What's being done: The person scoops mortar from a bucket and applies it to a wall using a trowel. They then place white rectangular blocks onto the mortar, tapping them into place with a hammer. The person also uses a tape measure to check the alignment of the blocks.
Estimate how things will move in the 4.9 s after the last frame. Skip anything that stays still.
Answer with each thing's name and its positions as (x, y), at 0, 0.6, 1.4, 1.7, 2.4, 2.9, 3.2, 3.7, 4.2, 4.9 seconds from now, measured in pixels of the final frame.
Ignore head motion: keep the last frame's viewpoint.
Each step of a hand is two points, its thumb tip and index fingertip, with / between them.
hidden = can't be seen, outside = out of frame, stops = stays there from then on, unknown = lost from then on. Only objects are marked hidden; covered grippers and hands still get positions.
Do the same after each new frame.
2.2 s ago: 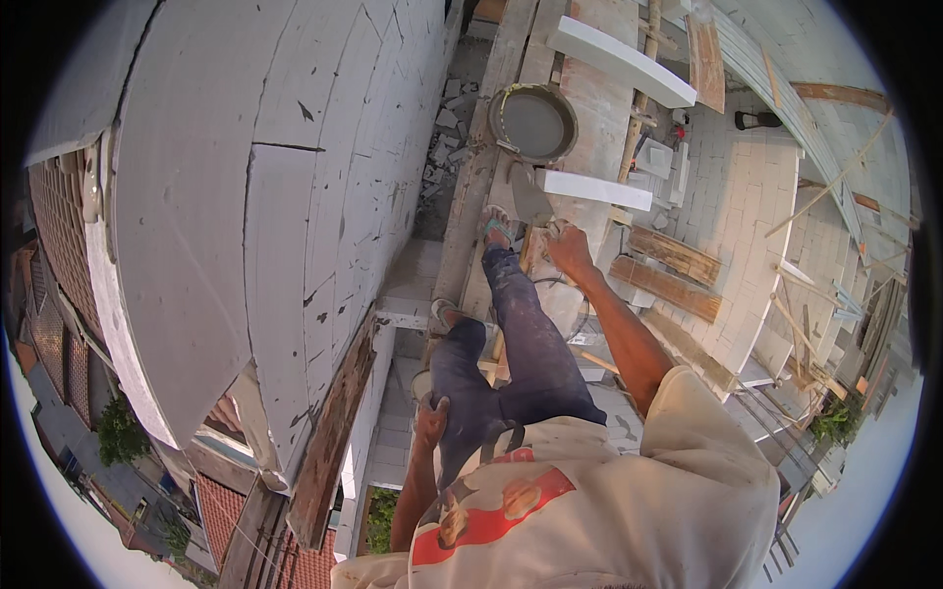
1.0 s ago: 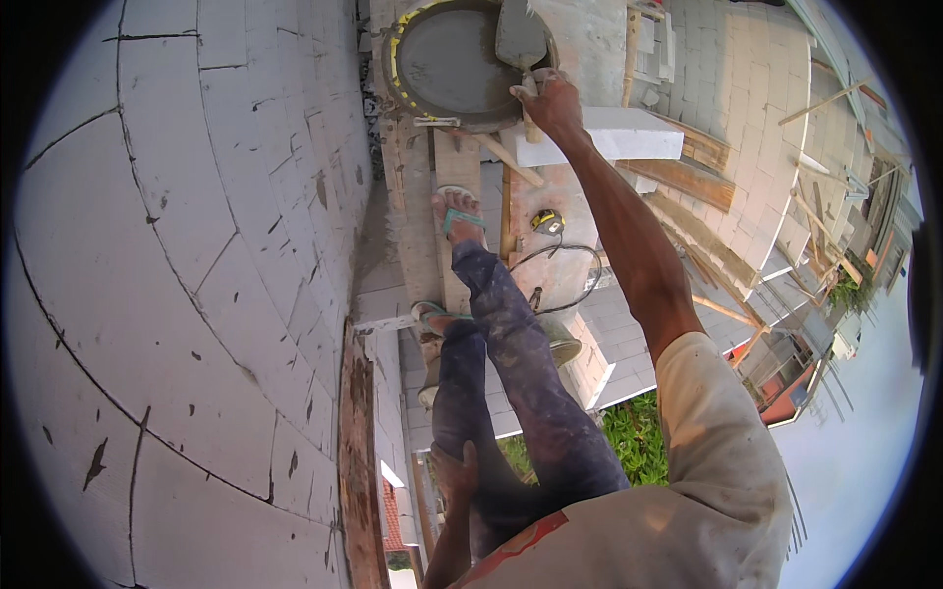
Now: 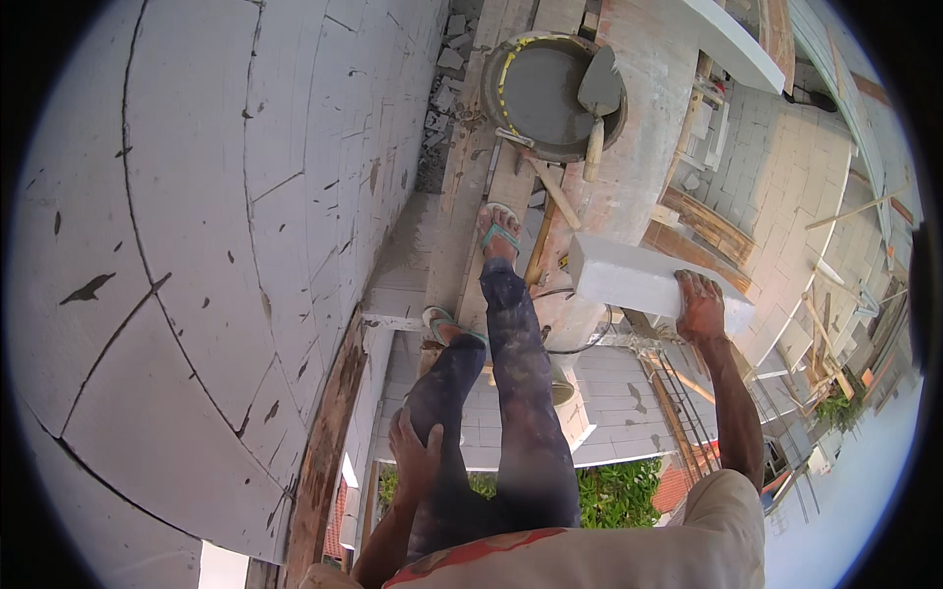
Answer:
white rectangular block: (653, 283) (478, 567) outside hidden outside (233, 588) (234, 576) (232, 567) (235, 588) (228, 583)
left hand: (440, 430)/(404, 409) (402, 511)/(469, 467) outside/(287, 588) outside/(292, 587) (598, 444)/(605, 437) (584, 459)/(588, 451) (584, 467)/(588, 455) (570, 464)/(572, 452) (532, 473)/(536, 461) (331, 553)/(308, 558)
right hand: (685, 317)/(680, 276) outside unknown

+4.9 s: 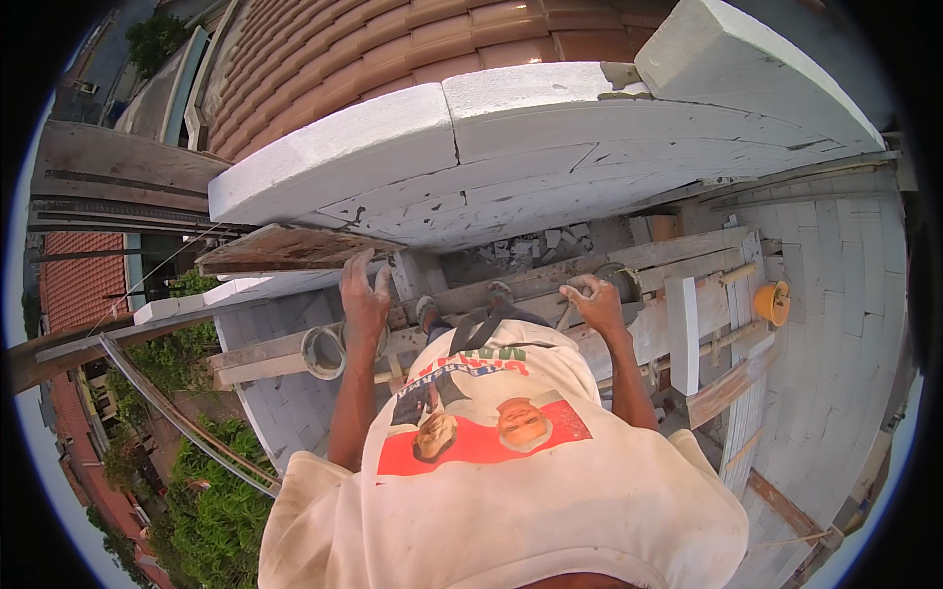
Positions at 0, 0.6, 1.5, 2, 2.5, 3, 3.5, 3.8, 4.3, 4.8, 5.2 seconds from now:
claw hammer with wooden handle: hidden hidden (564, 322) (564, 322) (564, 322) (566, 317) (542, 313) (513, 294) (486, 215) (483, 180) (467, 129)
left hand: (388, 270)/(370, 250) (333, 143)/(299, 106) (440, 270)/(440, 240) (440, 352)/(435, 330) (425, 363)/(404, 329) (415, 350)/(395, 323) (426, 352)/(416, 329) (405, 267)/(399, 232) (335, 169)/(324, 114) stops
right hand: (564, 291)/(576, 283) (567, 306)/(576, 297) (566, 347)/(568, 349) (570, 335)/(573, 351) (526, 351)/(528, 352) (547, 337)/(554, 329) (528, 325)/(532, 338) (508, 317)/(520, 313) (495, 227)/(508, 200) (498, 194)/(509, 166) (472, 146)/(470, 106)

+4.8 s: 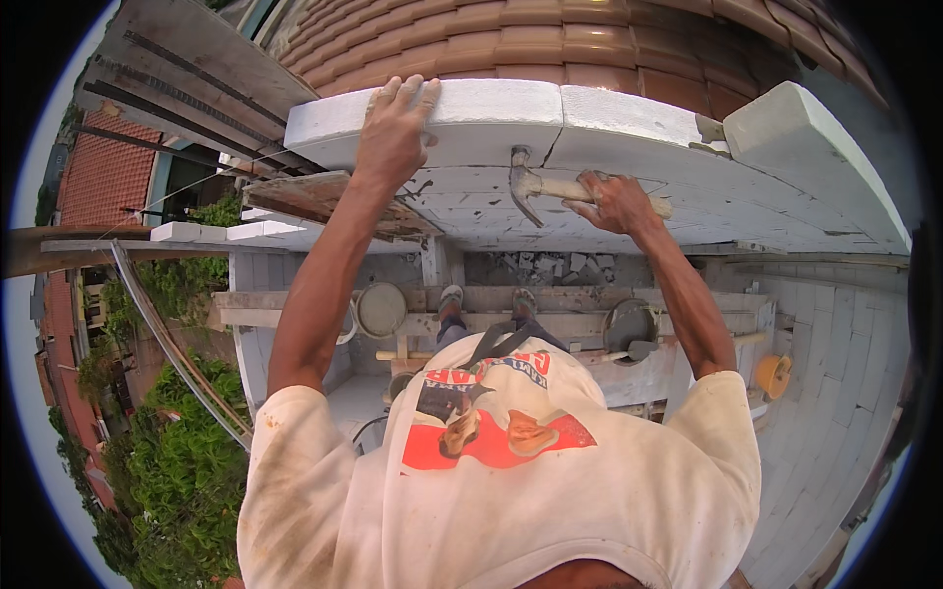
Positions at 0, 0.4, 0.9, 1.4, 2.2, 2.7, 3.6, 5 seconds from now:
white rectangular block: (430, 124) (423, 129) (419, 129) (411, 128) (406, 122) (417, 121) (418, 126) (432, 122)
claw hammer with wooden handle: (563, 188) (579, 138) (579, 82) (431, 47) (342, 62) (356, 69) (551, 106) hidden
left hand: (427, 134)/(437, 82) (432, 132)/(441, 80) (431, 119)/(438, 79) (442, 111)/(438, 79) (450, 113)/(442, 94) (449, 125)/(447, 100) (432, 129)/(439, 79) (448, 343)/(444, 319)
right hand: (570, 206)/(586, 183) (583, 155)/(586, 118) (582, 100)/(582, 63) (430, 66)/(433, 27) (353, 69)/(354, 56) (386, 80)/(375, 54) (566, 139)/(560, 96) (623, 343)/(634, 336)

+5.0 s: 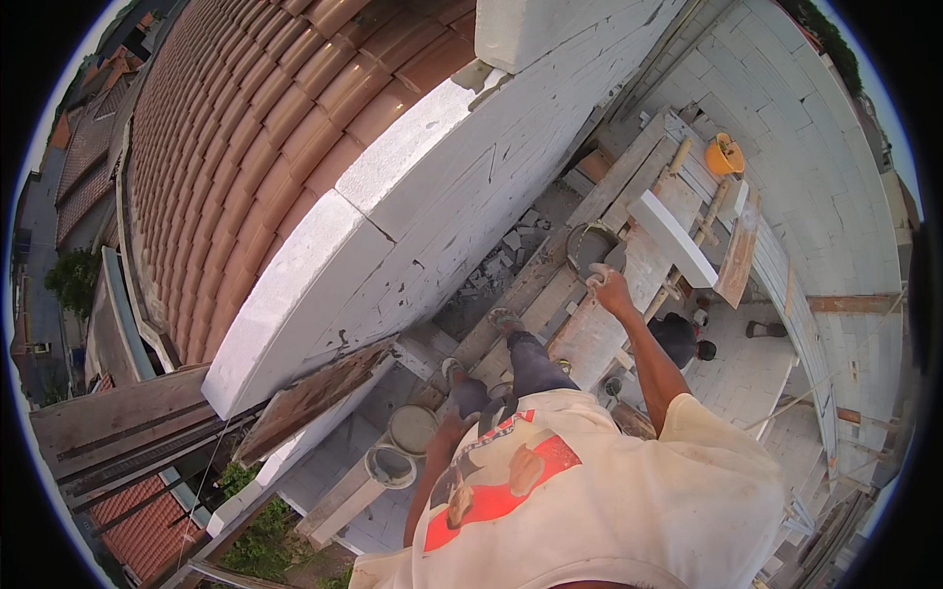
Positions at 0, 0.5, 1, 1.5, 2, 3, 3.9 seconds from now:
pointed steel trowel with wooden handle: (614, 259) (614, 259) (610, 255) (608, 256) (602, 258) (365, 200) (439, 139)
left hand: (474, 417)/(455, 403) (461, 432)/(435, 420) (474, 431)/(425, 420) (477, 433)/(431, 424) (471, 425)/(436, 415) (423, 431)/(415, 433) (429, 410)/(423, 409)
right hand: (587, 284)/(589, 269) (572, 386)/(575, 388) (597, 284)/(607, 287) (602, 286)/(606, 285) (593, 293)/(597, 298) (460, 212)/(443, 186) (475, 199)/(466, 173)

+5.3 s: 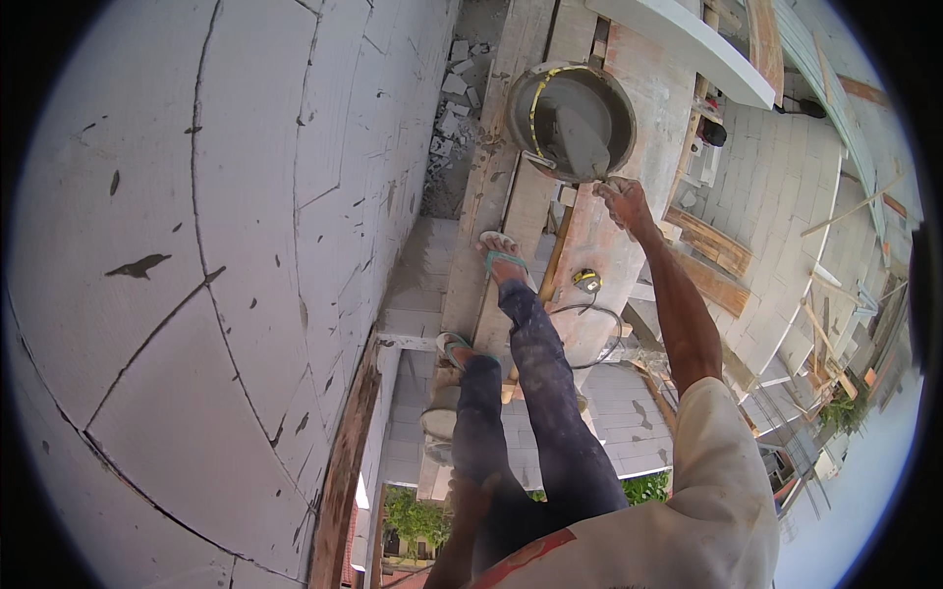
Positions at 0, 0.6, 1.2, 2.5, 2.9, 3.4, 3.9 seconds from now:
pointed steel trowel with wooden handle: (588, 158) hidden outside (604, 217) (585, 135) (599, 176) outside
left hand: (499, 477)/(454, 471) (464, 472)/(450, 458) (454, 469)/(453, 463) (490, 481)/(447, 466) (494, 473)/(445, 469) (490, 467)/(450, 458) (455, 468)/(445, 454)
right hand: (597, 187)/(598, 193) outside outside (601, 251)/(614, 247) (590, 159)/(597, 161) (610, 218)/(617, 227) outside

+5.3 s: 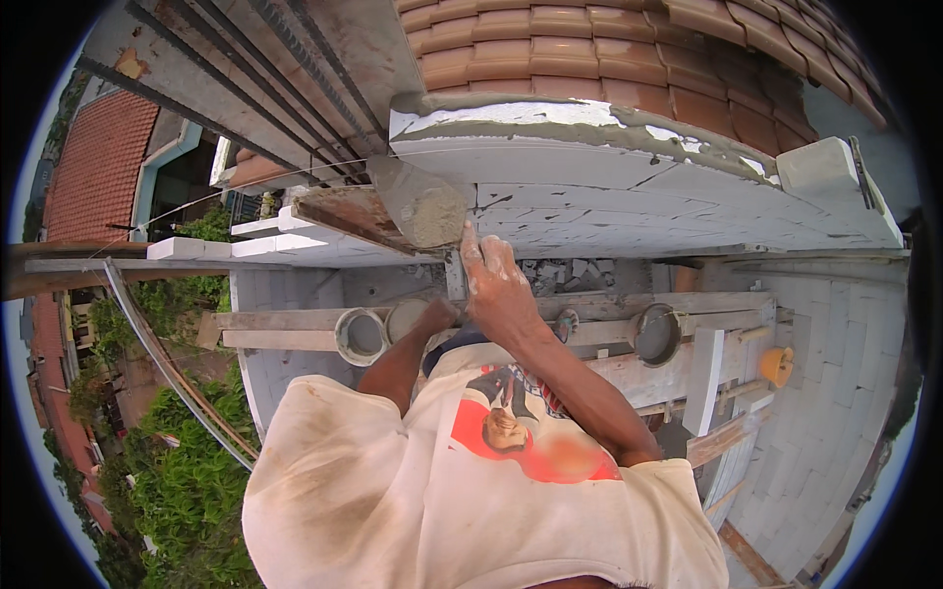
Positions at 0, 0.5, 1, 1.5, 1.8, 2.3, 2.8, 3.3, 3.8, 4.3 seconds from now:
pointed steel trowel with wooden handle: (430, 212) (621, 328) (638, 365) (636, 343) (641, 349) (720, 313) (814, 212) (810, 185) (809, 213) (839, 247)
left hand: (458, 313)/(450, 317) (458, 327)/(451, 330) (495, 361)/(466, 339) (496, 369)/(464, 340) (511, 364)/(484, 332) (538, 335)/(523, 321) (500, 324)/(488, 318) (491, 330)/(482, 329) (496, 319)/(491, 319) (513, 305)/(501, 303)
right hand: (478, 278)/(475, 226) (604, 348)/(609, 348) (631, 372)/(629, 382) (637, 349)/(634, 354) (637, 356)/(636, 361) (711, 339)/(716, 341) (823, 225)/(811, 234) (826, 207)/(811, 216) (823, 235)/(809, 248) (845, 275)/(829, 278)

